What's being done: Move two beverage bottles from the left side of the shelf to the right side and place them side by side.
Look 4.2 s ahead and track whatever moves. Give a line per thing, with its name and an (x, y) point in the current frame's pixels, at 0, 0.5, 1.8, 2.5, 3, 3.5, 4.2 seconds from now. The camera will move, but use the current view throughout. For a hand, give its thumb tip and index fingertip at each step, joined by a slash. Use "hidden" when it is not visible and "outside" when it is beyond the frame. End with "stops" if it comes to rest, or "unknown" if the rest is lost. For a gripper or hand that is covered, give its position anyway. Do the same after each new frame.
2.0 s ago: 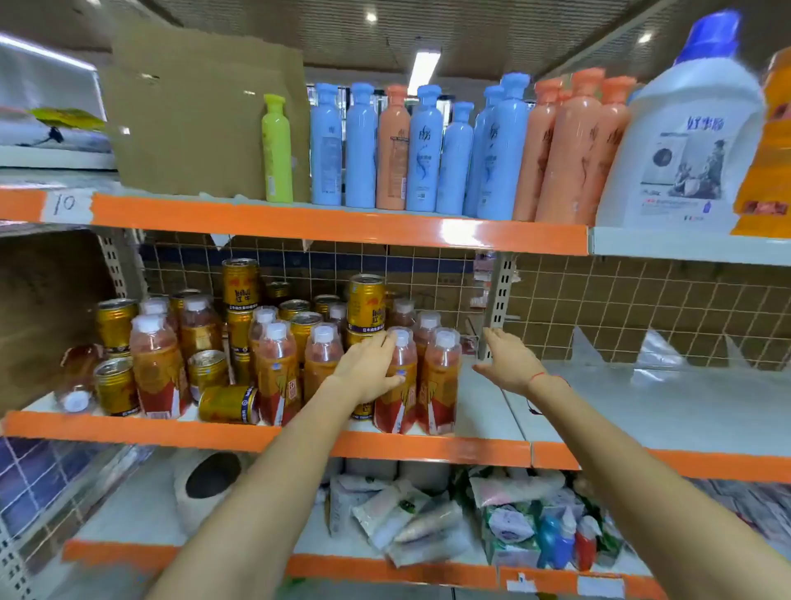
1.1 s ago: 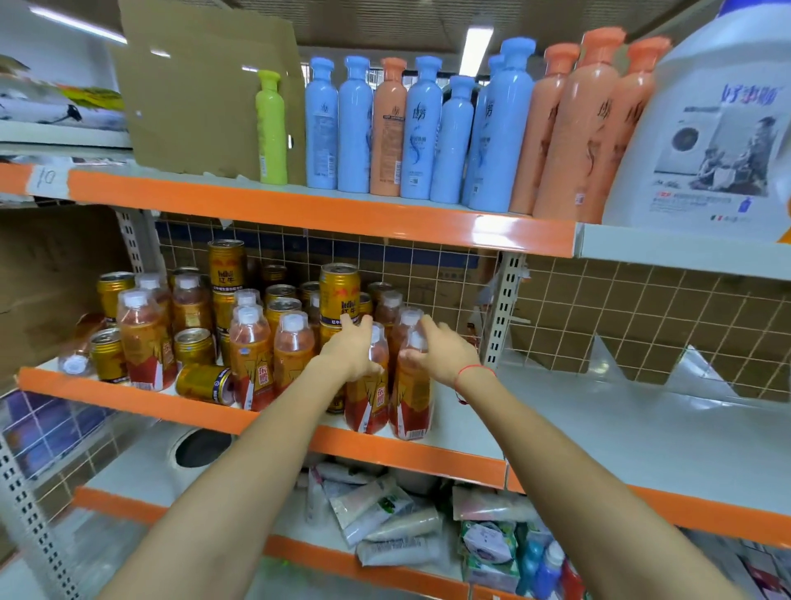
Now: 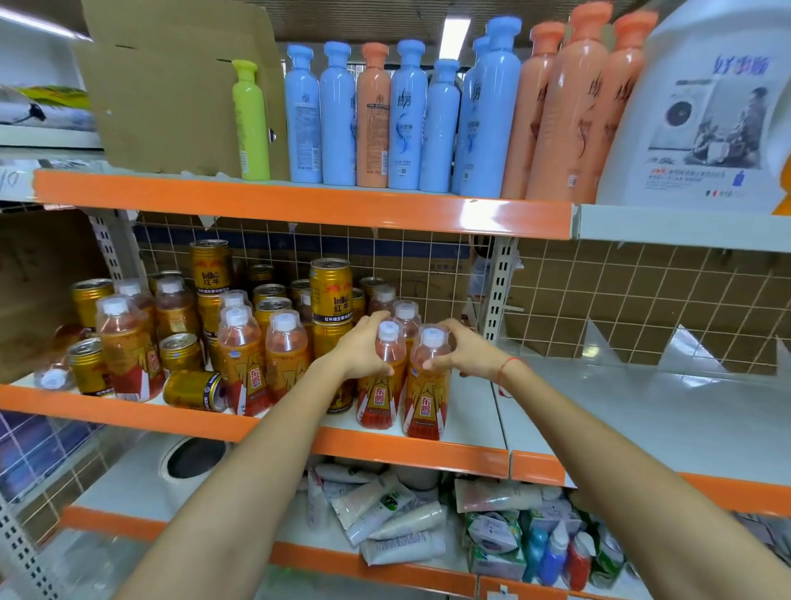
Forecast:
orange drink bottle with white cap: (383, 376) (375, 372) (496, 376) (531, 378) (529, 367) (529, 345) (525, 334)
orange drink bottle with white cap: (428, 382) (428, 382) (579, 384) (600, 385) (586, 374) (568, 351) (559, 337)
left hand: (392, 371)/(387, 309) (394, 377)/(362, 328) (523, 388)/(486, 363) (561, 407)/(519, 363) (544, 406)/(515, 364) (538, 378)/(513, 347) (531, 364)/(511, 336)
right hand: (423, 363)/(431, 329) (413, 393)/(439, 354) (558, 413)/(593, 389) (581, 421)/(611, 379) (575, 418)/(594, 374) (560, 389)/(579, 358) (554, 371)/(570, 339)

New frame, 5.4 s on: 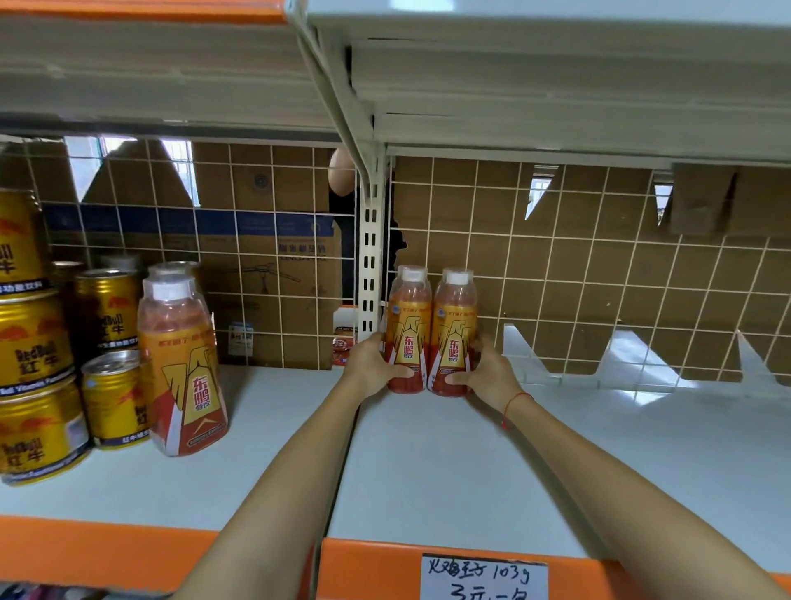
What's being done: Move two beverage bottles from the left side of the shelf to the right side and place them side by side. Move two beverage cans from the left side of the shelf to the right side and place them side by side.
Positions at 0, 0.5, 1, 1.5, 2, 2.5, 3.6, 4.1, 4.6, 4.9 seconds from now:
orange drink bottle with white cap: (182, 366) (182, 366) (182, 366) (182, 366) (182, 366) (182, 366) (182, 366) (179, 367) (207, 375) (218, 374)
left hand: (413, 371)/(394, 339) (414, 370)/(395, 338) (412, 370)/(395, 340) (412, 371)/(399, 349) (395, 374)/(360, 340) (301, 371)/(263, 329) outside outside outside outside
right hand: (444, 378)/(464, 335) (444, 377)/(463, 338) (444, 381)/(464, 345) (447, 380)/(476, 340) (451, 375)/(454, 352) (388, 389)/(410, 351) (111, 361)/(197, 310) (96, 299)/(149, 265) (140, 303)/(166, 278) (142, 298)/(191, 283)

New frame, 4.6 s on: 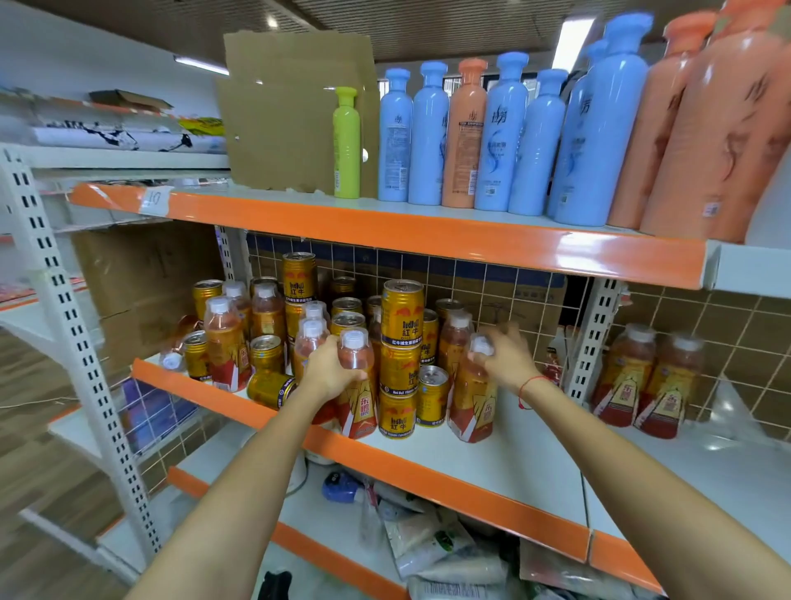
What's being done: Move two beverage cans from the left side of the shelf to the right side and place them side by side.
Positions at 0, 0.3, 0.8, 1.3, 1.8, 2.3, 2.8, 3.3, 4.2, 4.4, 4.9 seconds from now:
orange drink bottle with white cap: (356, 384) (356, 384) (356, 385) (344, 381) (423, 427) (571, 430) (624, 440) (630, 442) (622, 439) (625, 435) (628, 433)
orange drink bottle with white cap: (475, 390) (481, 390) (482, 391) (490, 398) (547, 417) (698, 456) (716, 463) (718, 465) (712, 465) (717, 461) (715, 456)
left hand: (366, 374)/(344, 343) (362, 374)/(347, 336) (374, 385)/(343, 341) (358, 379)/(325, 333) (437, 434)/(420, 365) (602, 438)/(558, 361) (660, 450)/(611, 376) (664, 461)/(612, 396) (649, 507)/(608, 428) (646, 502)/(612, 427) (647, 499)/(615, 427)
right hand: (468, 353)/(472, 332) (469, 350)/(485, 335) (470, 392)/(498, 354) (477, 397)/(504, 364) (531, 416)/(572, 377) (685, 454)/(730, 412) (710, 461)/(748, 423) (720, 488)/(748, 437) (692, 522)/(724, 469) (697, 520)/(727, 466) (692, 510)/(720, 462)

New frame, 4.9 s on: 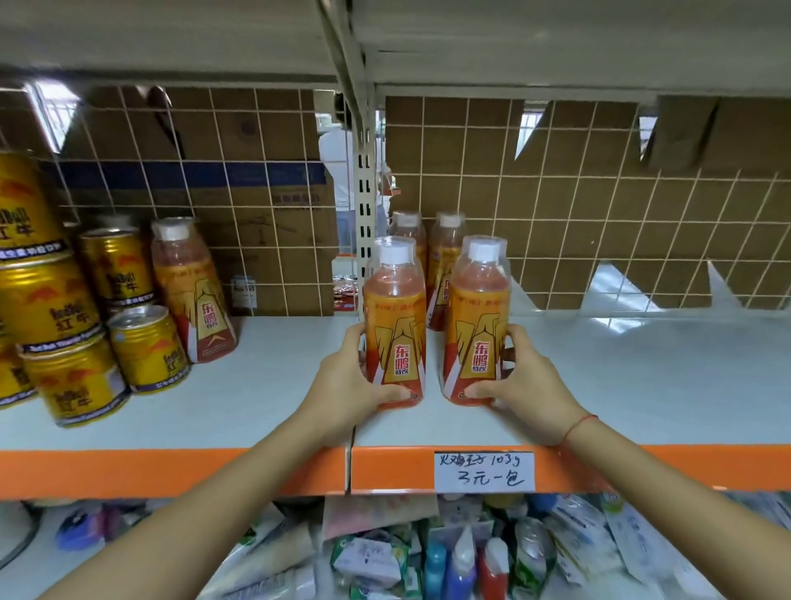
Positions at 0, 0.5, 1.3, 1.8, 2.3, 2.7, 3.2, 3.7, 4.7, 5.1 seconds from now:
orange drink bottle with white cap: (395, 323) (406, 301) (409, 287) (409, 287) (408, 286) (411, 289) (410, 279) stops
orange drink bottle with white cap: (477, 322) (461, 300) (458, 287) (458, 287) (457, 287) (460, 290) (459, 282) stops
left hand: (415, 388)/(381, 320) (418, 355)/(394, 310) (422, 335)/(408, 299) (421, 337)/(403, 299) (420, 335)/(396, 300) (425, 336)/(392, 288) (424, 336)/(372, 272) (305, 310)/(249, 222) outside (30, 180)/outside
right hand: (460, 385)/(481, 326) (446, 352)/(468, 305) (446, 335)/(465, 296) (445, 336)/(463, 300) (445, 335)/(462, 300) (448, 336)/(473, 289) (458, 347)/(475, 284) (378, 323)/(403, 246) (234, 274)/(271, 203) (212, 266)/(258, 200)

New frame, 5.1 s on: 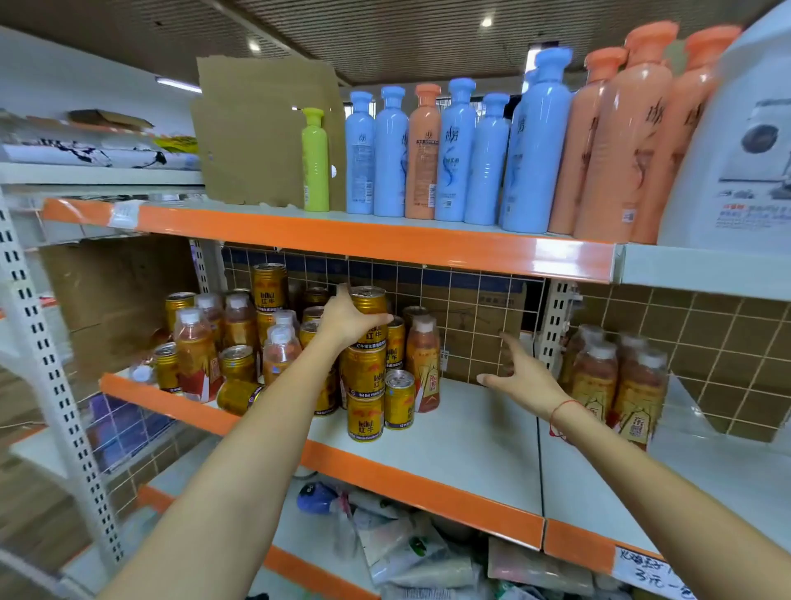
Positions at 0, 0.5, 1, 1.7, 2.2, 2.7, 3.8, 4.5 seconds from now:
gold Red Bull can: (368, 317) (360, 307) (324, 320) (309, 352) (340, 357) (536, 410) (766, 476) (790, 484)
gold Red Bull can: (366, 370) (366, 370) (366, 370) (365, 366) (424, 365) (680, 481) outside outside
left hand: (394, 314)/(347, 286) (376, 304)/(343, 278) (332, 318)/(316, 284) (310, 352)/(302, 318) (343, 357)/(337, 324) (556, 415)/(546, 371) outside/(776, 437) outside
right hand: (476, 374)/(500, 329) (447, 369)/(470, 324) (391, 368)/(383, 330) (371, 366)/(350, 334) (420, 365)/(420, 326) (684, 482)/(679, 441) outside outside

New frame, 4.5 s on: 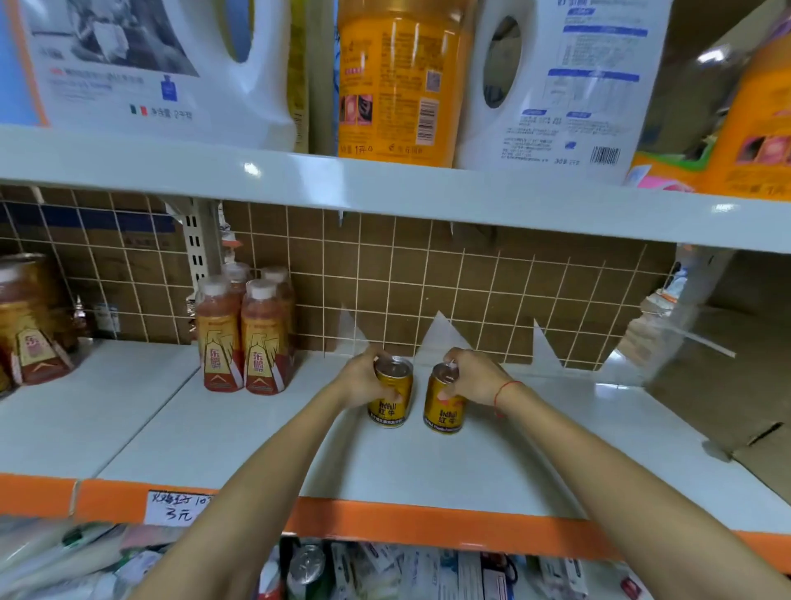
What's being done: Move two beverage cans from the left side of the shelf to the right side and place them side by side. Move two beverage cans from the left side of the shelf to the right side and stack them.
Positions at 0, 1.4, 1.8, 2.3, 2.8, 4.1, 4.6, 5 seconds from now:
gold Red Bull can: (391, 391) (396, 357) (398, 353) stops
gold Red Bull can: (446, 397) (433, 364) (434, 359) stops
left hand: (401, 399)/(389, 356) (399, 384)/(386, 356) (403, 378)/(387, 349) (404, 373)/(389, 349) (404, 371)/(389, 347) (403, 363)/(387, 333) (364, 375)/(342, 342) (209, 403)/(192, 369)
right hand: (438, 391)/(443, 361) (418, 381)/(443, 355) (421, 376)/(444, 352) (422, 373)/(446, 349) (422, 370)/(444, 346) (429, 366)/(454, 343) (404, 380)/(407, 370) (276, 403)/(300, 384)

